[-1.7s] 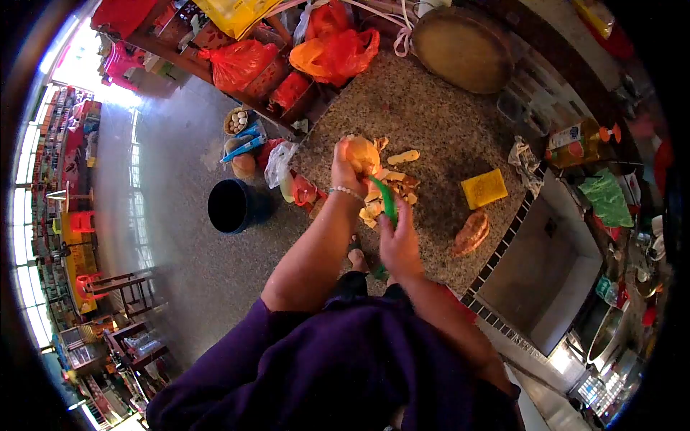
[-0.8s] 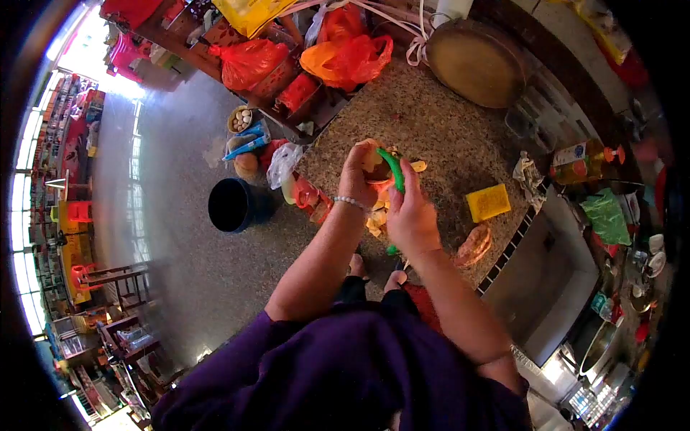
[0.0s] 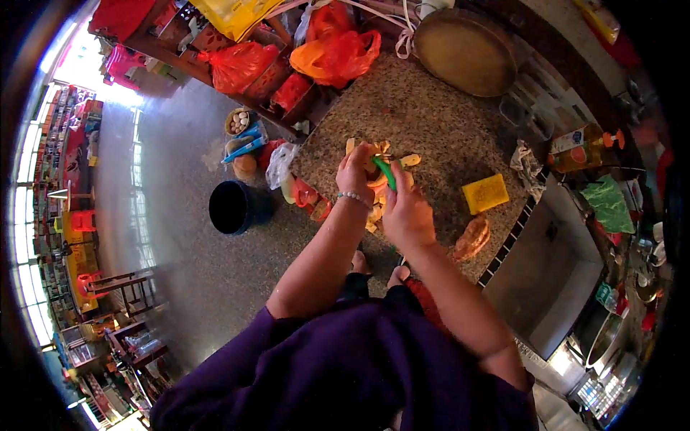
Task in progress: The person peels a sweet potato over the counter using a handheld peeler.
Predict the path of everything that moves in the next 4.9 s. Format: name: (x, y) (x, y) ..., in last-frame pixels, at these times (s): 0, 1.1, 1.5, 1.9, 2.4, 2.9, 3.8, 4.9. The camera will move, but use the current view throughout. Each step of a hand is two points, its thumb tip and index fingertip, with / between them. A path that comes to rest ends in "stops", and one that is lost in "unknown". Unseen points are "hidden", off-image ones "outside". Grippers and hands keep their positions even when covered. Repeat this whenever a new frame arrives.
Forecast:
round orange peeled sweet potato: (367, 163) (373, 156) (374, 155) (372, 157) (375, 150) (382, 166) (369, 157) (374, 177)
green handheld peeler: (391, 185) (394, 194) (392, 208) (401, 194) (405, 206) (419, 188) (392, 196) (421, 200)
left hand: (362, 146)/(368, 150) (361, 139)/(364, 144) (357, 137)/(367, 139) (354, 140)/(369, 138) (344, 126)/(375, 126) (376, 146)/(385, 149) (366, 149)/(358, 145) (360, 155)/(379, 160)
right hand: (390, 192)/(399, 165) (385, 198)/(401, 181) (386, 211)/(400, 192) (394, 194)/(407, 178) (398, 209)/(407, 183) (412, 191)/(419, 166) (387, 201)/(401, 177) (411, 200)/(421, 177)

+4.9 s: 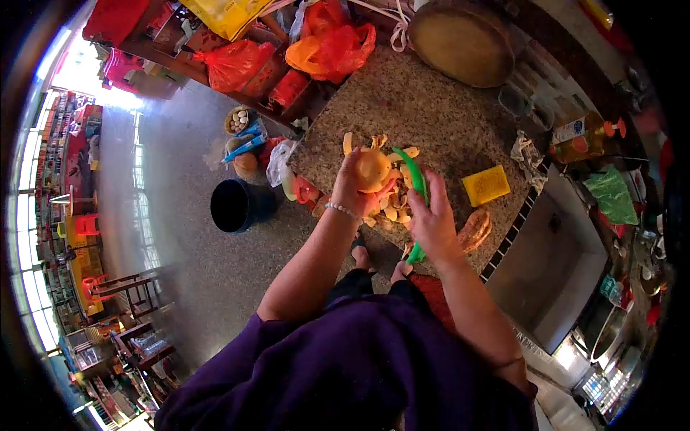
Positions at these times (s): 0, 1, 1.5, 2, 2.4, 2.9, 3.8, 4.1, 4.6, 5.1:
round orange peeled sweet potato: (371, 170) (369, 160) (365, 157) (354, 165) (363, 162) (362, 156) (365, 165) (351, 147) (351, 150) (356, 154)
green handheld peeler: (418, 192) (391, 201) (387, 197) (407, 193) (402, 188) (391, 186) (396, 180) (381, 207) (376, 198) (387, 176)
left hand: (356, 148)/(376, 153) (355, 145)/(359, 144) (347, 142)/(355, 142) (332, 147)/(355, 144) (348, 143)/(366, 144) (352, 138)/(365, 140) (355, 144)/(367, 147) (337, 131)/(347, 131) (338, 135)/(348, 134) (339, 135)/(355, 134)
right hand: (407, 192)/(417, 168) (378, 209)/(396, 184) (378, 207)/(393, 179) (397, 195)/(405, 178) (394, 184)/(403, 163) (381, 191)/(400, 163) (386, 181)/(398, 157) (372, 215)/(386, 188) (368, 201)/(380, 174) (376, 179)/(387, 157)

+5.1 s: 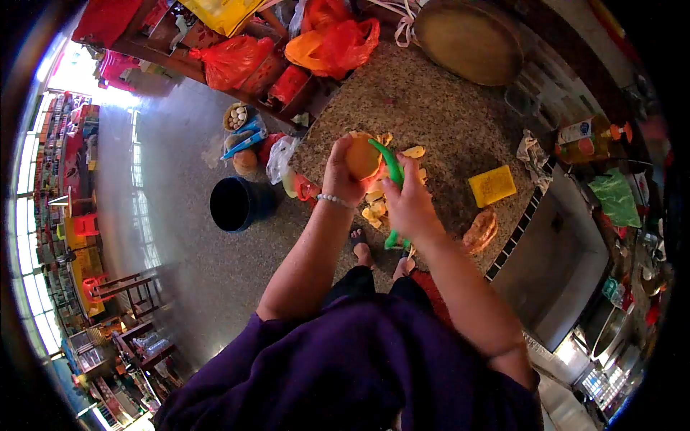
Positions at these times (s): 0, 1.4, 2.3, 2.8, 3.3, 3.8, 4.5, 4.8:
round orange peeled sweet potato: (362, 156) (348, 166) (319, 185) (337, 200) (424, 216) (491, 229) (467, 216) (467, 216)
green handheld peeler: (396, 180) (397, 191) (414, 224) (450, 228) (497, 241) (528, 289) (531, 272) (528, 274)
long yellow-fleshed sweet potato: (480, 232) (480, 232) (480, 232) (480, 232) (486, 233) (524, 283) (532, 272) (528, 276)
left hand: (345, 136)/(361, 135) (332, 143)/(346, 138) (283, 164)/(330, 153) (323, 179)/(341, 179) (432, 225)/(423, 197) (499, 247)/(483, 208) (413, 247)/(416, 240) (415, 223)/(419, 216)
right hand: (385, 183)/(396, 160) (386, 190)/(400, 161) (410, 232)/(419, 203) (437, 233)/(461, 225) (486, 230)/(490, 231) (532, 282)/(518, 273) (534, 264)/(520, 261) (529, 267)/(516, 266)

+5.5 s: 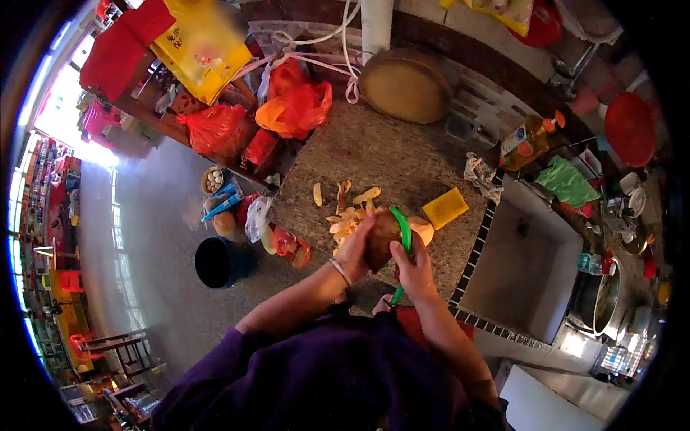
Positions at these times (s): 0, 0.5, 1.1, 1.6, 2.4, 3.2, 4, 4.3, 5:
green handheld peeler: (405, 241) (352, 212) (356, 233) (336, 229) (345, 225) (350, 212) (352, 213) (357, 240) (360, 217)
long yellow-fleshed sweet potato: (381, 239) (331, 212) (312, 190) (324, 201) (328, 202) (336, 206) (339, 199) (328, 192) (347, 215)
left hand: (371, 213)/(391, 219) (319, 186)/(335, 198) (301, 166)/(319, 175) (313, 180)/(324, 191) (314, 181)/(326, 192) (322, 178)/(336, 189) (323, 173)/(336, 182) (313, 171)/(324, 178) (334, 188)/(350, 198)
right hand: (397, 243)/(408, 227) (347, 213)/(357, 195) (353, 227)/(358, 222) (333, 233)/(344, 215) (341, 230)/(349, 214) (348, 218)/(355, 200) (350, 221)/(358, 203) (357, 244)/(363, 228) (358, 222)/(365, 205)

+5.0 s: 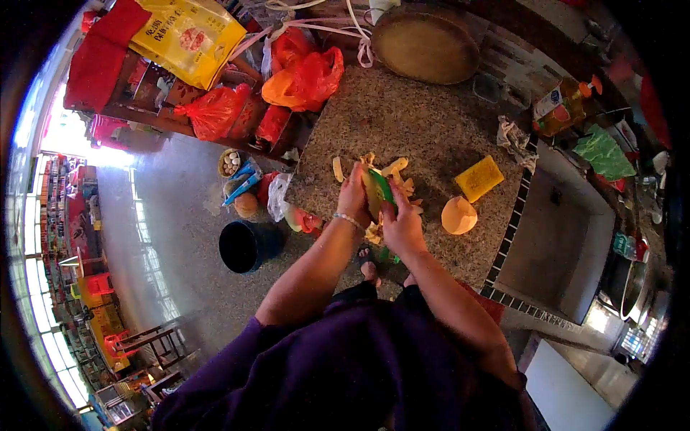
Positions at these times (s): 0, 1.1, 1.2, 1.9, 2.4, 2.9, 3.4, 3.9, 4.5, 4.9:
green handheld peeler: (387, 196) (391, 186) (389, 186) (405, 222) (382, 185) (383, 225) (390, 174) (388, 213) (387, 181) (375, 223)
long yellow-fleshed sweet potato: (372, 193) (362, 184) (370, 185) (337, 152) (371, 188) (351, 163) (363, 175) (364, 165) (357, 179) (346, 170)
left hand: (355, 163)/(375, 173) (345, 155)/(368, 165) (353, 157)/(374, 168) (318, 125)/(342, 134) (355, 159)/(374, 165) (332, 136)/(351, 146) (349, 143)/(371, 155) (348, 140)/(354, 151) (339, 150)/(362, 157) (324, 148)/(344, 153)
right hand: (386, 203)/(392, 182) (388, 192)/(393, 172) (385, 192)/(392, 170) (397, 221)/(399, 203) (381, 192)/(389, 170) (381, 226)/(389, 201) (386, 180)/(394, 157) (385, 220)/(388, 198) (384, 184)/(391, 163) (374, 225)/(378, 201)

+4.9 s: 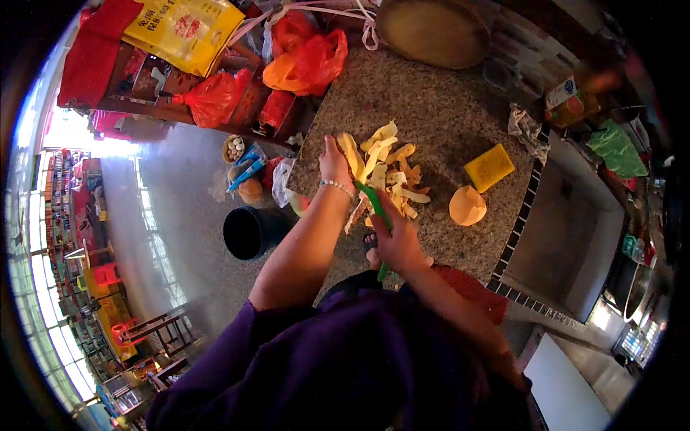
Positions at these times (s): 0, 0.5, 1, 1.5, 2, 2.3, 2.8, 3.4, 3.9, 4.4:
green handheld peeler: (379, 213) (394, 170) (397, 195) (396, 225) (396, 160) (380, 197) (411, 221) (389, 172) (401, 229) (390, 163)
long yellow-fleshed sweet potato: (350, 156) (369, 169) (381, 179) (353, 127) (367, 155) (357, 146) (329, 131) (374, 168) (331, 138) (366, 167)
left hand: (327, 134)/(348, 138) (350, 139)/(376, 146) (363, 149)/(383, 154) (335, 102)/(355, 109) (348, 119)/(377, 133) (342, 123)/(358, 131) (304, 109)/(326, 111) (359, 129)/(373, 142) (315, 115)/(330, 119) (348, 134)/(364, 143)
right hand: (379, 216)/(383, 190) (390, 177)/(397, 156) (392, 202)/(401, 179) (392, 230)/(395, 208) (393, 168)/(402, 143) (377, 201)/(385, 174) (402, 227)/(404, 203) (386, 181)/(393, 158) (395, 230)/(401, 202) (385, 172)/(391, 154)

